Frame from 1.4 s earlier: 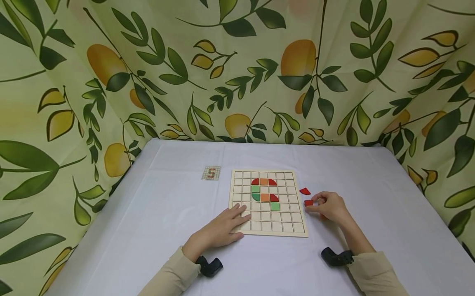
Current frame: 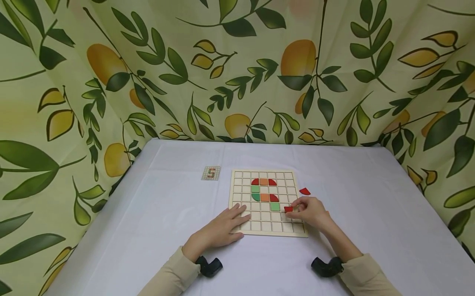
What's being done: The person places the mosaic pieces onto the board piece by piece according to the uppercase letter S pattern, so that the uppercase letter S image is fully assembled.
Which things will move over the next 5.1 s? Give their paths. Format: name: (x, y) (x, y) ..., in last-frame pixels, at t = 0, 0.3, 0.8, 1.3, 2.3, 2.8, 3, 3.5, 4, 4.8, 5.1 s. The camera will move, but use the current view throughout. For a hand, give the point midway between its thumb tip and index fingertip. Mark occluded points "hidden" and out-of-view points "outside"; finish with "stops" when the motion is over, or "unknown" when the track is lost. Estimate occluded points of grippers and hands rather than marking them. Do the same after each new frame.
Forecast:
red quarter-circle mosaic piece: (289, 209) (285, 211) (281, 213) (279, 215) stops
right hand: (292, 214) (289, 216) (284, 219) (282, 221) (279, 221) (279, 220) (276, 219) (276, 219) (282, 217) (300, 212) (307, 211)

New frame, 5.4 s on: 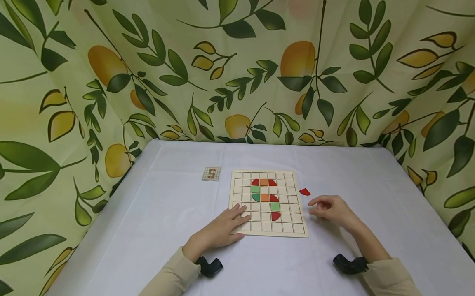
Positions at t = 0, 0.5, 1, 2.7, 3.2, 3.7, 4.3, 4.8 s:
orange square mosaic piece: (325, 216) (325, 216) (325, 216) (324, 214) (318, 212) (310, 211) (301, 210) (294, 211)
right hand: (313, 211) (319, 212) (326, 214) (332, 219) (325, 216) (316, 215) (307, 214) (299, 215)

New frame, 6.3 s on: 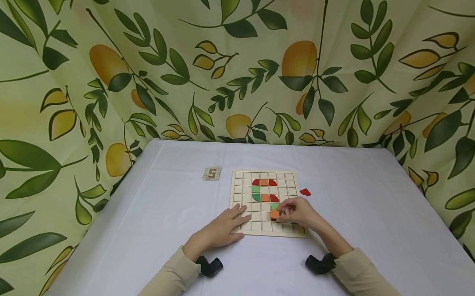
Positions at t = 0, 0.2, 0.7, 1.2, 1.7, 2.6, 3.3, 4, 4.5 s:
right hand: (281, 218) (279, 219) (274, 219) (273, 220) (272, 220) (289, 211) (305, 201) (310, 195) (311, 194)

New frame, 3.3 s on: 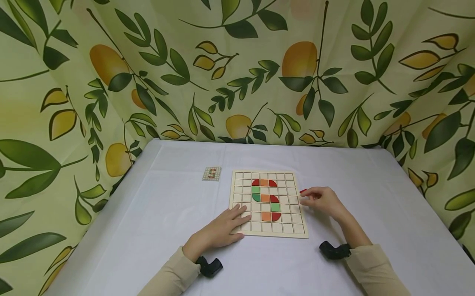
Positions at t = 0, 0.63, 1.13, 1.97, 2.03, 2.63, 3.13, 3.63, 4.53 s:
red quarter-circle mosaic piece: (304, 192) (304, 192) (304, 193) (305, 192) (305, 192) (303, 192) (298, 194) (296, 196) (286, 200)
right hand: (305, 201) (310, 195) (311, 194) (311, 196) (311, 196) (310, 196) (305, 197) (302, 199) (292, 204)

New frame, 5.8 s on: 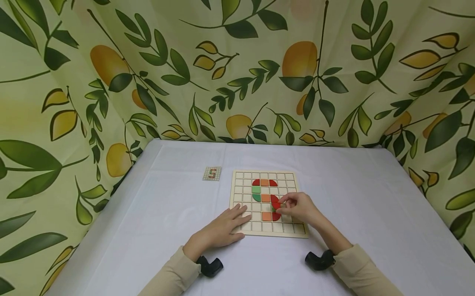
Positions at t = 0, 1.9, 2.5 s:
red quarter-circle mosaic piece: (276, 205) (259, 214) (257, 215)
right hand: (281, 210) (263, 218) (261, 219)

